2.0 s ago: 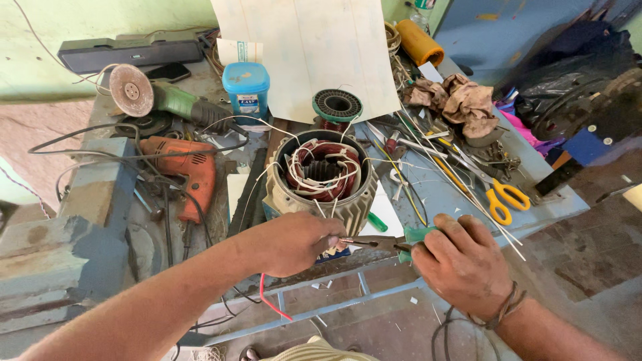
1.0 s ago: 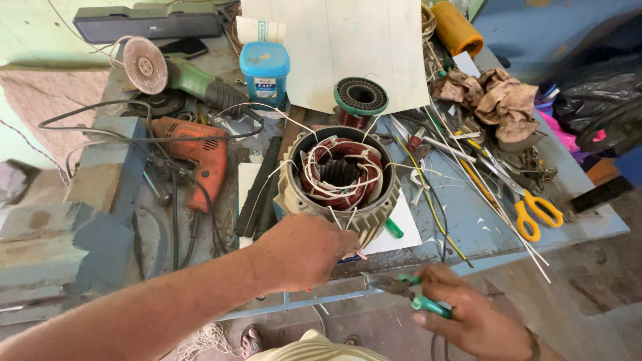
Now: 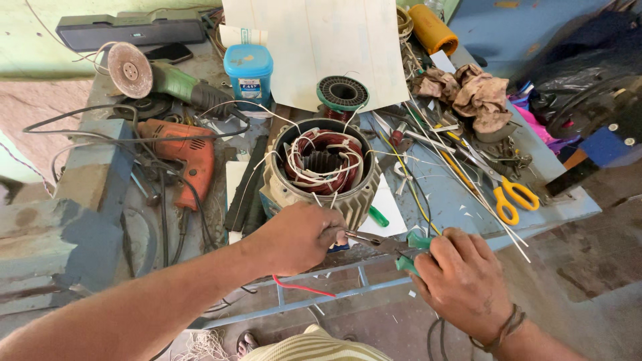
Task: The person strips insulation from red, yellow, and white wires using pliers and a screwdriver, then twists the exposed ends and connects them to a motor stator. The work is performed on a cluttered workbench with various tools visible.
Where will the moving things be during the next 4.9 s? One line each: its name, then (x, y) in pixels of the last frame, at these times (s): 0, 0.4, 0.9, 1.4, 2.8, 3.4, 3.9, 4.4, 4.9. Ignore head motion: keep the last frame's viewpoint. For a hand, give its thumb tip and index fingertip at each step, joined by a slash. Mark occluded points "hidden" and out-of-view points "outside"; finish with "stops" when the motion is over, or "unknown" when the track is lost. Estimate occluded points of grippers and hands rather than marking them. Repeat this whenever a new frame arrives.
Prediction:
green-handled pliers: (403, 250) (403, 259) (402, 282) (435, 241) (422, 219) stops
red wire: (285, 285) (308, 276) (322, 261) (301, 296) (294, 247) (286, 254) (257, 257) (238, 237) (259, 234)
left hand: (338, 235)/(336, 240) (318, 255)/(327, 238) (325, 264)/(337, 240) (313, 240)/(332, 218) (322, 183)/(322, 179) (303, 207)/(308, 185) (321, 192)/(316, 184) (328, 194)/(324, 189) (321, 187)/(320, 178)
right hand: (415, 273)/(425, 264) (405, 287)/(426, 277) (428, 269)/(434, 298) (430, 255)/(443, 261) (356, 172)/(344, 168) (349, 182)/(335, 176) (348, 179)/(341, 176) (361, 176)/(344, 177) (341, 185)/(342, 179)

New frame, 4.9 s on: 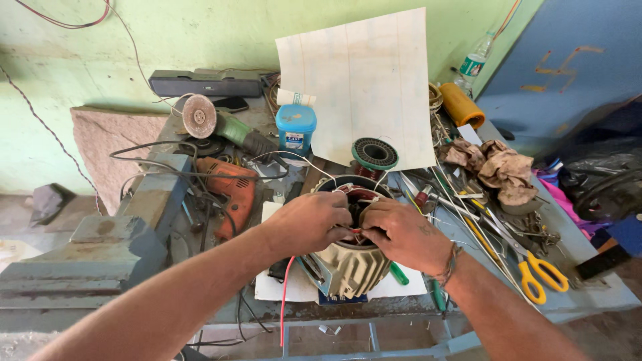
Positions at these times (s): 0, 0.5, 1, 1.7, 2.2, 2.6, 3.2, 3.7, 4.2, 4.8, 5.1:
red wire: (288, 269) (309, 277) (314, 265) (306, 252) (324, 266) (322, 256) (280, 207) stops
motor stator in finned housing: (349, 241) (349, 241) (349, 241) (349, 241) (349, 241) (349, 241) (328, 236) (313, 237) (322, 235) (348, 231) (348, 231)
yellow wire: (413, 204) (413, 204) (413, 204) (413, 204) (413, 204) (413, 204) (413, 204) (413, 204) (452, 257) (470, 166) (541, 146)
left hand: (345, 234)/(345, 225) (305, 316)/(317, 323) (284, 276)/(284, 275) (303, 263)/(297, 286) (299, 257)/(304, 244) (329, 302)/(332, 299) (339, 303)/(295, 277) (361, 287)/(296, 278) (279, 265)/(254, 225) (388, 337)/(383, 319) (415, 345)/(400, 318)
right hand: (365, 234)/(366, 229) (364, 234)/(359, 229) (363, 234)/(358, 228) (362, 232)/(359, 226) (372, 245)/(366, 232) (445, 256)/(453, 250) (473, 198)/(474, 193) (351, 194)/(326, 200) (398, 234)/(391, 239) (441, 171)/(443, 173) (508, 127)/(516, 127)

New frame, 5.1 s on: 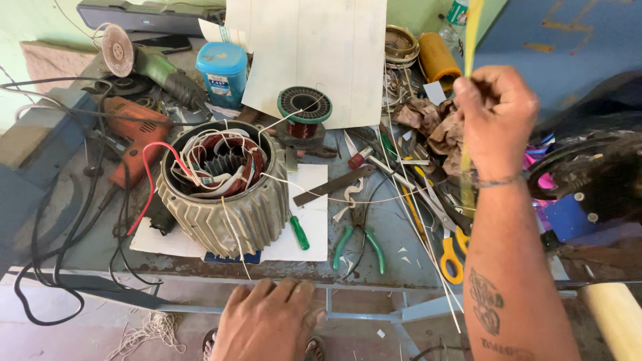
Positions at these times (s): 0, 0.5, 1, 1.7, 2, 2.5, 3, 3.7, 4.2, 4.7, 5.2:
green-handled pliers: (358, 229) (358, 229) (358, 229) (400, 222) (440, 232) (361, 348) (352, 343) (364, 341) (344, 339) (337, 334) (346, 325)
yellow wire: (467, 100) (390, 360) (277, 340) (248, 335) (260, 334) outside (179, 345) (299, 326) (182, 358) (177, 357) (317, 318)
left hand: (318, 313)/(310, 284) (348, 360)/(371, 347) (274, 342)/(282, 334) (289, 325)/(301, 310) (305, 321)/(305, 321) (329, 321)/(332, 311) (331, 339)/(337, 320) (325, 317)/(326, 315) (323, 320)/(320, 310) (323, 322)/(322, 313) (333, 317)/(329, 315)
right hand: (456, 81)/(468, 82) outside/(417, 340) (331, 319)/(334, 318) (402, 231)/(407, 234) (442, 250)/(454, 251) outside outside (365, 357)/(360, 350) (340, 354)/(343, 357) (330, 348)/(337, 359) (342, 339)/(348, 343)

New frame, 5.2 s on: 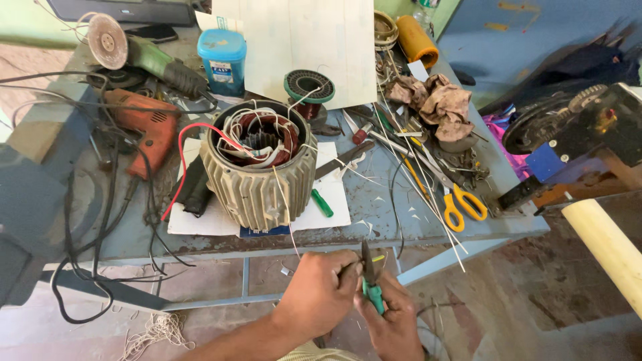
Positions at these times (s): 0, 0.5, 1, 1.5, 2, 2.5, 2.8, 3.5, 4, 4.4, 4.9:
green-handled pliers: (370, 283) (380, 282) (356, 280) (349, 285) (348, 280) (347, 272) (349, 266) (364, 209) stops
yellow wire: (376, 259) (380, 280) (261, 280) (333, 276) (332, 271) (331, 265) (331, 262) (337, 277) (256, 258) (296, 280) (309, 265)
left hand: (358, 277)/(354, 277) (365, 282)/(364, 293) (339, 275)/(335, 268) (362, 299)/(329, 293) (354, 291)/(325, 290) (355, 278)/(322, 286) (351, 273)/(330, 280) (335, 286)/(329, 287) (274, 246)/(274, 245) (311, 210)/(313, 216) (319, 194)/(320, 208)
right hand: (361, 301)/(367, 303) (366, 284)/(372, 277) (352, 299)/(356, 304) (351, 316)/(344, 309) (351, 316)/(350, 308) (359, 312)/(350, 308) (352, 292)/(344, 288) (351, 270)/(346, 276) (350, 180)/(350, 172) (322, 218)/(313, 227) (338, 218)/(340, 234)

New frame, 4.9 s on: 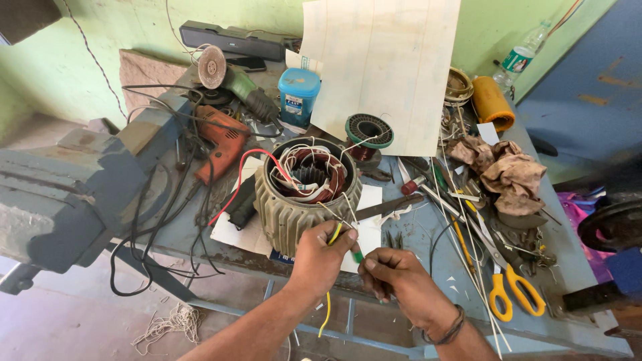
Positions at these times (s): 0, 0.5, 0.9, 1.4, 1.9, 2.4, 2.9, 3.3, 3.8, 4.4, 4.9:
yellow wire: (328, 301) (328, 236) (324, 235) (280, 299) (281, 307) (316, 241) (319, 243) (331, 273) (333, 260) (262, 323) (264, 317)
pair of white-sleeved lead wires: (346, 216) (342, 212) (335, 209) (320, 225) (328, 228) (333, 229) stops
left hand: (354, 233)/(353, 246) (350, 229)/(351, 243) (344, 228)/(346, 240) (325, 244)/(323, 257) (330, 247)/(326, 259) (337, 245)/(331, 257) (339, 247)/(332, 256) (319, 268)/(314, 271) (326, 260)/(330, 257) (334, 261)/(339, 258) (337, 259)/(335, 260)
right hand: (369, 261)/(367, 278) (370, 256)/(360, 266) (347, 155)/(338, 157) (353, 237)/(358, 227) (338, 264)/(331, 267) (348, 263)/(341, 268) (344, 277)/(336, 284) (346, 277)/(338, 287) (347, 277)/(339, 286) (346, 280)/(339, 280) (347, 293)/(350, 284)

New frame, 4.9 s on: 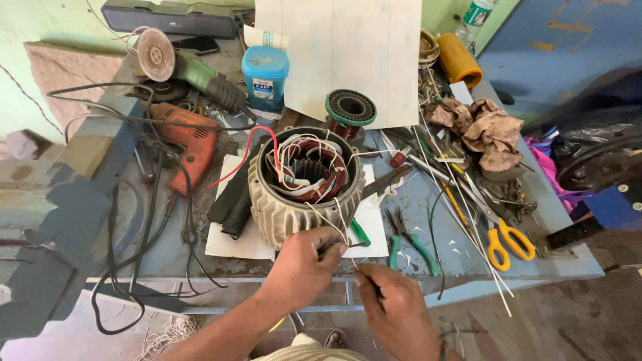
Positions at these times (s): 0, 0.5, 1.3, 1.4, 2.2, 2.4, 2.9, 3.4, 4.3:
yellow wire: (279, 323) (272, 309) (294, 313) (295, 313) (290, 318) (280, 311) (282, 307) (271, 306) (271, 302)
left hand: (341, 248)/(339, 249) (339, 246)/(340, 246) (348, 251)/(350, 257) (348, 251)/(347, 252) (347, 247)/(346, 249) (347, 247)/(346, 246) stops
right hand: (357, 279)/(359, 270) (359, 239)/(355, 227) (357, 266)/(351, 267) (353, 267)/(348, 268) (364, 265)/(359, 254) (358, 233)/(362, 240) (359, 257)/(365, 238) (361, 251)/(362, 252) (370, 246)/(373, 238)

